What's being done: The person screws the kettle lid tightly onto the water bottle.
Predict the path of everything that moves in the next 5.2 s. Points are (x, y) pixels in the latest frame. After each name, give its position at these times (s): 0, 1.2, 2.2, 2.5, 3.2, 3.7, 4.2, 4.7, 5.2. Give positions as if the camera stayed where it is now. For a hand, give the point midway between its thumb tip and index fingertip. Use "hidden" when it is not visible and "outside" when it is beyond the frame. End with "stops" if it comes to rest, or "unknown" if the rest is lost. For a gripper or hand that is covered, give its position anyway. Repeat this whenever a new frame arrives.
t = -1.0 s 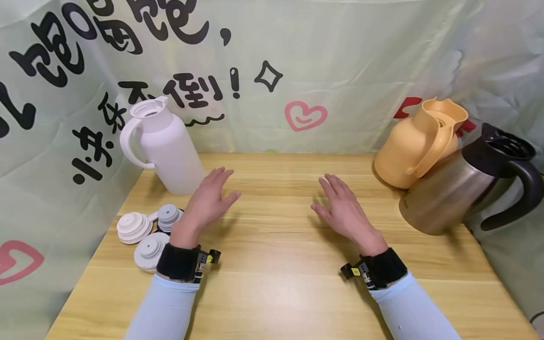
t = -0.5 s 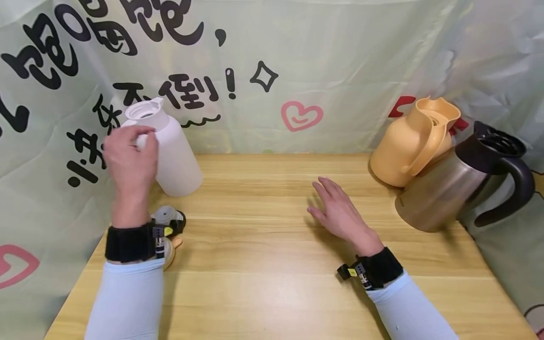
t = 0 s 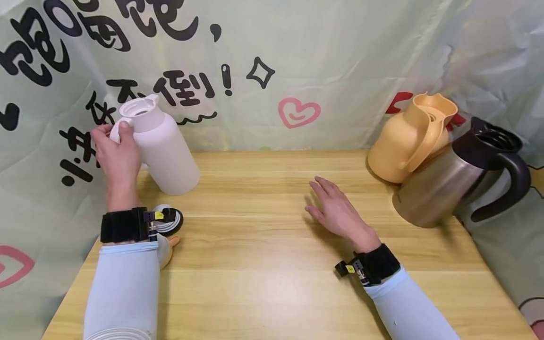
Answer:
white thermos jug: (163, 147) (211, 153) (284, 165) (285, 161) (288, 157) stops
left hand: (117, 123) (188, 137) (276, 148) (273, 144) (269, 138) (267, 139) (264, 137) (234, 145) (150, 175)

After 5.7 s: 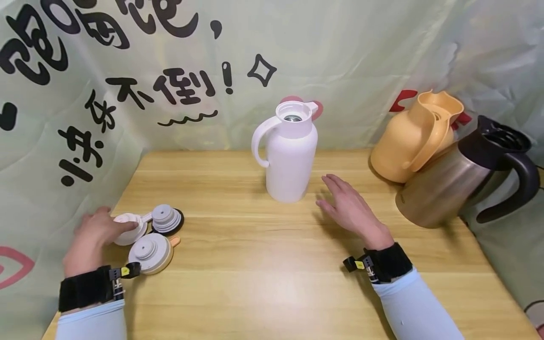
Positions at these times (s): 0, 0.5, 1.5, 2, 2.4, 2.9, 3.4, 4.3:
white jug lid: (129, 228) (135, 223) (176, 179) (206, 180) (242, 190) (272, 203) (293, 198) (316, 169)
left hand: (124, 214) (134, 220) (177, 178) (211, 177) (248, 188) (279, 201) (296, 195) (263, 158)
right hand: (325, 189) (327, 189) (326, 189) (322, 190) (321, 191) (314, 192) (304, 202) (327, 164)

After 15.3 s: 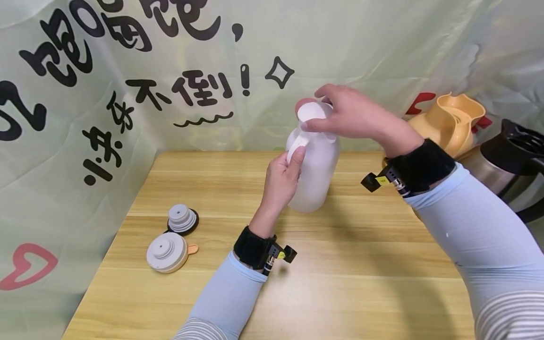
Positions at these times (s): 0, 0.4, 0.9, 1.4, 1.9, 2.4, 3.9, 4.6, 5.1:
white thermos jug: (314, 163) (314, 164) (314, 164) (314, 164) (314, 165) (313, 165) (306, 165) (305, 166) (298, 165)
white jug lid: (314, 115) (315, 115) (315, 116) (314, 116) (312, 116) (312, 115) (310, 117) (308, 120) (300, 119)
left hand: (305, 160) (306, 160) (304, 161) (305, 160) (305, 160) (305, 161) (309, 163) (308, 167) (294, 164)
right hand: (314, 108) (309, 112) (309, 117) (310, 118) (316, 120) (313, 118) (322, 115) (331, 141) (333, 170)

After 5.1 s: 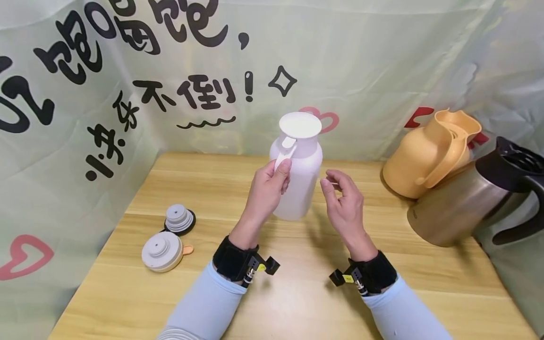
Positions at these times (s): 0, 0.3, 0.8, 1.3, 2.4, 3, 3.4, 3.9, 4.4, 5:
white thermos jug: (297, 170) (283, 165) (249, 153) (220, 146) (172, 145) (167, 144) (165, 144) (163, 143) stops
white jug lid: (300, 126) (284, 121) (241, 109) (207, 103) (146, 102) (141, 101) (138, 100) stops
left hand: (293, 169) (277, 162) (237, 145) (205, 136) (140, 134) (134, 134) (131, 132) (130, 130) (128, 136) (179, 155)
right hand: (331, 177) (324, 183) (319, 188) (321, 190) (324, 188) (322, 190) (323, 191) (324, 191) (330, 189) (404, 165)

